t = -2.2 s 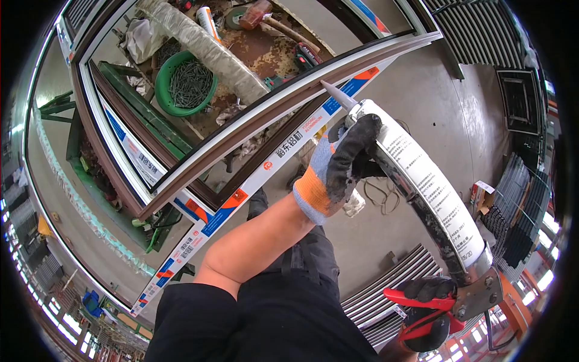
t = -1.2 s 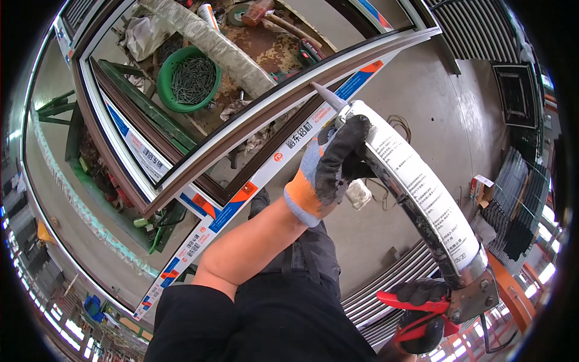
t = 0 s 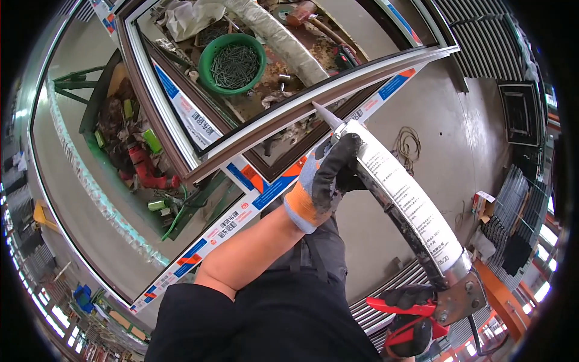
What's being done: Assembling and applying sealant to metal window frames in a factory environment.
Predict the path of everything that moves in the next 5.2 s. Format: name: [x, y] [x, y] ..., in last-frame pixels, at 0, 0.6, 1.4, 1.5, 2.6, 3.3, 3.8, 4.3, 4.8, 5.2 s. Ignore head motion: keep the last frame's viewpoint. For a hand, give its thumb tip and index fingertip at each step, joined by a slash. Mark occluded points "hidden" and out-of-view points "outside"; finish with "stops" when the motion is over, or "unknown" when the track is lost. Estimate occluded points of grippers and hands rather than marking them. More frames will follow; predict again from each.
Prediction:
caulking gun with white sealant tube: [412, 213] [365, 247] [293, 282] [284, 286] [320, 263] [432, 166] [403, 193] [322, 191] hidden hidden
left hand: [351, 166]/[360, 131] [300, 201]/[316, 156] [230, 196]/[254, 189] [221, 204]/[242, 193] [215, 237]/[232, 199] [305, 159]/[306, 150] [313, 165]/[312, 151] [327, 157]/[323, 146] [331, 155]/[330, 144] [317, 157]/[315, 147]
right hand: [418, 314]/[411, 290] [374, 348]/[375, 323] outside/[317, 351] outside/[312, 352] [404, 309]/[381, 293] [441, 190]/[445, 177] [406, 204]/[410, 199] [323, 196]/[326, 190] [288, 191]/[286, 182] [274, 198]/[275, 189]

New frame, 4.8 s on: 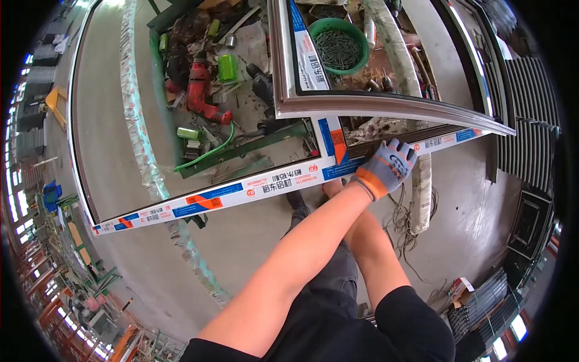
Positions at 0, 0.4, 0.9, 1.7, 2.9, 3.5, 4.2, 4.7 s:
small metal window sash frame: [380, 50] [380, 50] [380, 50] [393, 41] [439, 48] hidden [376, 11] [361, 14]
left hand: [405, 163]/[407, 155] [395, 159]/[397, 150] [381, 160]/[386, 151] [275, 100]/[274, 75] [435, 154]/[446, 138] unknown
right hand: [328, 185]/[329, 177] [312, 186]/[315, 178] [401, 198]/[403, 188] [412, 196]/[412, 187] [454, 160]/[437, 148] [546, 109]/[534, 109] [438, 138]/[443, 133] [437, 126]/[440, 122]

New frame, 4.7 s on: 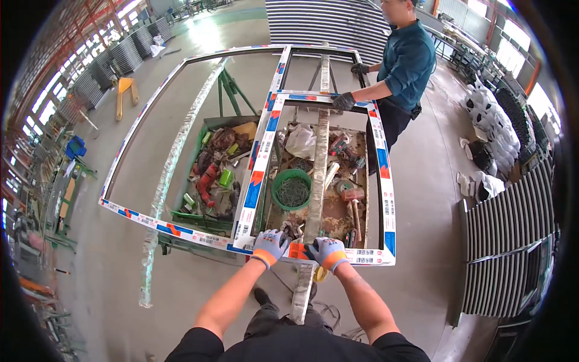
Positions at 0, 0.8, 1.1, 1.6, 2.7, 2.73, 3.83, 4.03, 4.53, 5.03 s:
small metal window sash frame: [318, 170] [321, 181] [321, 191] [311, 194] [324, 197] [325, 198] [324, 203] [318, 200] [317, 204] [321, 205]
orange mallet with wooden handle: [353, 201] [353, 201] [362, 200] [350, 191] [355, 260] [353, 261] [370, 263] [376, 260] [405, 276] [381, 265]
left hand: [286, 241]/[281, 234] [290, 237]/[283, 236] [294, 239]/[286, 242] [298, 238]/[290, 240] [289, 228]/[281, 229] [287, 228]/[279, 229] [322, 235]/[311, 237] [321, 236]/[313, 239] [323, 237]/[315, 240] [318, 237]/[310, 239]
right hand: [308, 247]/[318, 248] [341, 225]/[347, 228] [351, 213]/[355, 212] [355, 202]/[358, 204] [357, 278]/[364, 279] [353, 279]/[362, 280] [369, 279]/[374, 278] [377, 277]/[378, 278] [373, 277]/[376, 271] [381, 281]/[385, 280]

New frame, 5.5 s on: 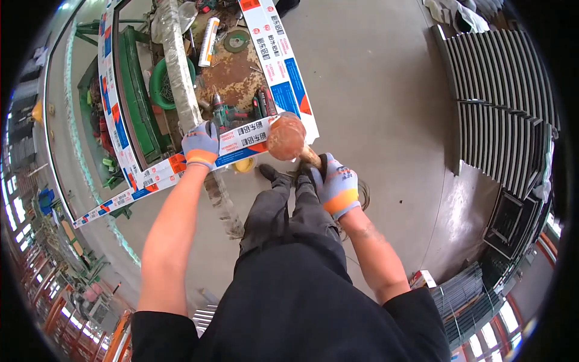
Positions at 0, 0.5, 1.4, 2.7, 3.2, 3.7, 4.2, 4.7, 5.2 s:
small metal window sash frame: [199, 72] [199, 69] [196, 75] [218, 80] [205, 87] [211, 85] [212, 79] [221, 78] [220, 76]
orange mallet with wooden handle: [294, 143] [307, 147] [304, 141] [305, 117] [277, 78] [298, 99] [355, 17] [330, 89] [404, 69]
left hand: [212, 126]/[207, 132] [212, 124]/[208, 129] [218, 130]/[212, 130] [226, 116]/[215, 123] [223, 116]/[213, 125] [224, 112]/[217, 126] [223, 115]/[214, 125] [219, 114]/[211, 126] [220, 114]/[209, 123]
right hand: [310, 169]/[324, 165] [318, 177]/[327, 160] [315, 167]/[325, 164] [325, 122]/[323, 114] [315, 97]/[316, 99] [324, 104]/[322, 98] [357, 63]/[358, 82] [353, 105]/[349, 99] [348, 114]/[342, 108]

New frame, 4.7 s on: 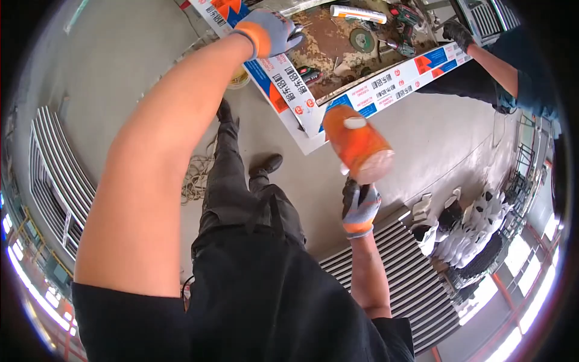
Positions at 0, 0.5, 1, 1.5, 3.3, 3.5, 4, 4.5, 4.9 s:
small metal window sash frame: [344, 36] [344, 37] [319, 33] [304, 2] [343, 30] [343, 28] [338, 17] outside [334, 5]
orange mallet with wooden handle: [358, 151] [420, 228] [357, 175] [325, 153] [393, 232] [336, 131] [326, 138] [343, 140] [362, 174]
left hand: [300, 38]/[279, 30] [299, 38]/[281, 27] [292, 39]/[274, 29] [279, 24]/[260, 20] [312, 71]/[298, 59] [317, 69]/[304, 56] [320, 74]/[301, 66] [325, 78]/[316, 71] [163, 72]/[164, 62]
right hand: [351, 178]/[353, 171] [361, 188]/[363, 179] [344, 193]/[329, 196] [292, 158]/[293, 159] [360, 195]/[366, 186] [339, 174]/[349, 175] [324, 172]/[333, 173] [312, 155]/[315, 158] [343, 164]/[336, 160]

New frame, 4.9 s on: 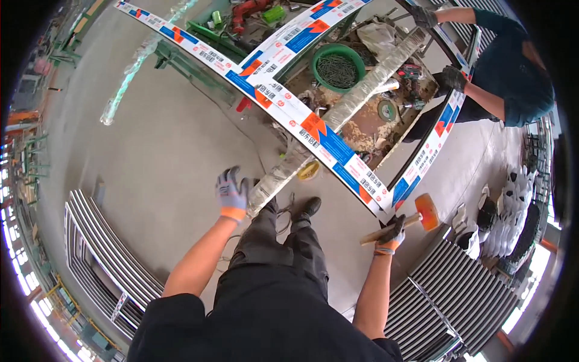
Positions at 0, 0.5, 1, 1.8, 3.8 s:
small metal window sash frame: [362, 91] [362, 91] [362, 91] [368, 89] [352, 103]
large divided metal window frame: [289, 32] [293, 30] [313, 24] outside [294, 20]
orange mallet with wooden handle: [416, 217] [407, 206] [408, 206] [365, 140] [346, 186]
left hand: [245, 180]/[242, 170] [251, 194]/[242, 193] [263, 199]/[252, 189] [281, 103]/[278, 93] [310, 112]/[300, 108]
right hand: [403, 215]/[396, 214] [394, 206]/[389, 203] [389, 208]/[385, 209] [348, 165]/[360, 165] [328, 217]/[330, 220]

